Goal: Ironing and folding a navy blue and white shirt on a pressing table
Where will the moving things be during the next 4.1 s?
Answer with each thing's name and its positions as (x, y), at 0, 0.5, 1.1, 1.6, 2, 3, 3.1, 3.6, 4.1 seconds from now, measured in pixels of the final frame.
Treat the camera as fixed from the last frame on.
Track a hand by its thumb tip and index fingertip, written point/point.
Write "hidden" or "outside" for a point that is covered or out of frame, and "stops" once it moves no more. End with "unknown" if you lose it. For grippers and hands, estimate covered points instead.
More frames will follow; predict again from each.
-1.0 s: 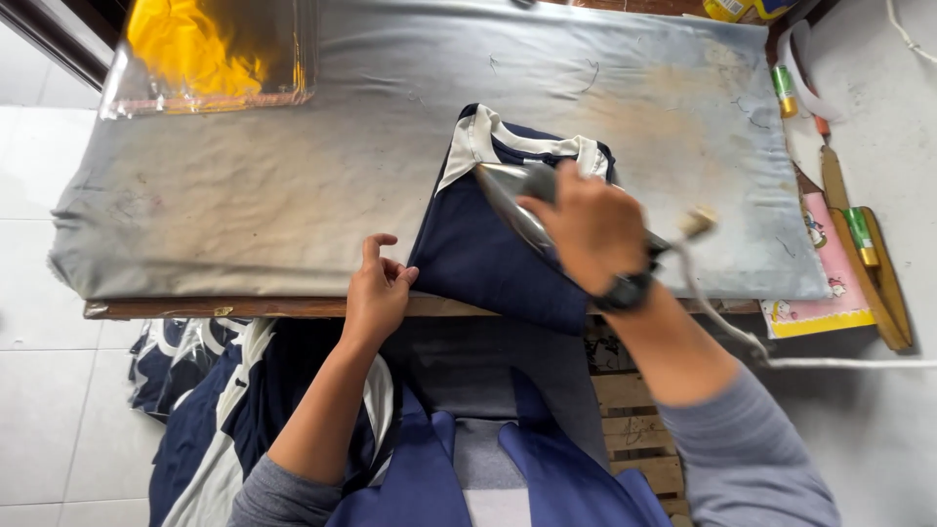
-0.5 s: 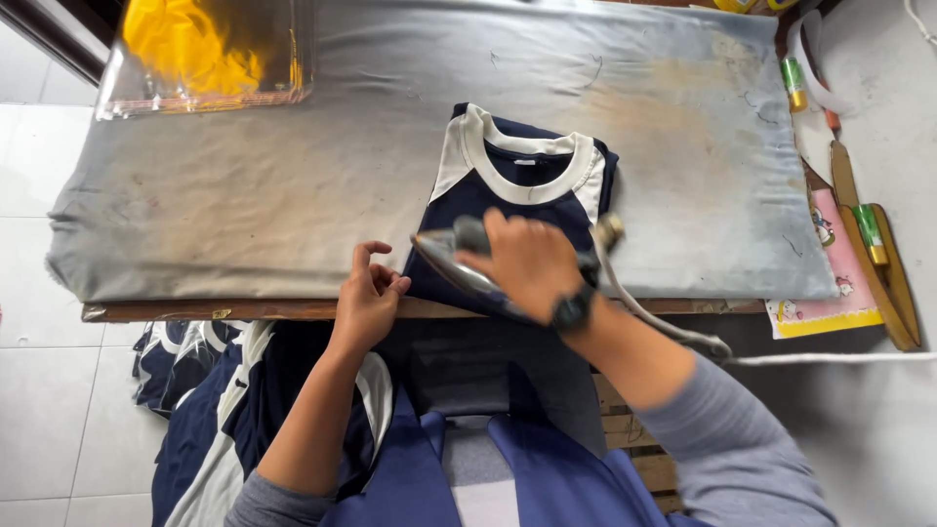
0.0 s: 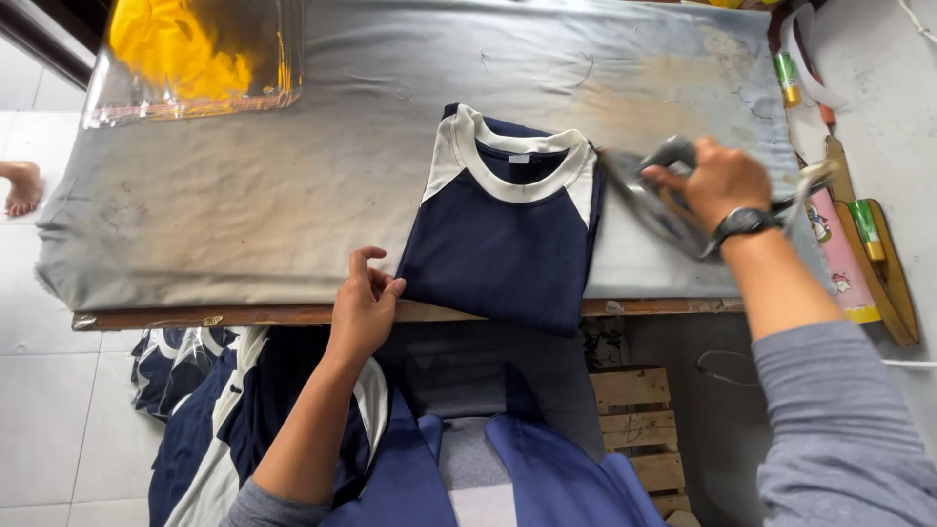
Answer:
gray clothes iron: (666, 198) (726, 169) stops
clear plastic bag: (198, 59) (198, 59) (198, 59) (194, 32) (184, 82) (335, 243) (342, 239) (351, 229) (296, 226)
left hand: (398, 284)/(385, 259) (401, 289)/(384, 266) (237, 159)/(236, 128) (252, 132)/(250, 129) (250, 135)/(242, 133) (432, 309)/(438, 289) (424, 303)/(435, 282) (354, 291)/(375, 265) (315, 301)/(337, 275)
right hand: (643, 168)/(702, 164) (638, 189)/(667, 158) (489, 277)/(498, 219) (488, 273)/(496, 218) (488, 275)/(498, 221) (465, 294)/(465, 254) (469, 297)/(468, 257) (595, 257)/(568, 234) (548, 202)/(531, 212)

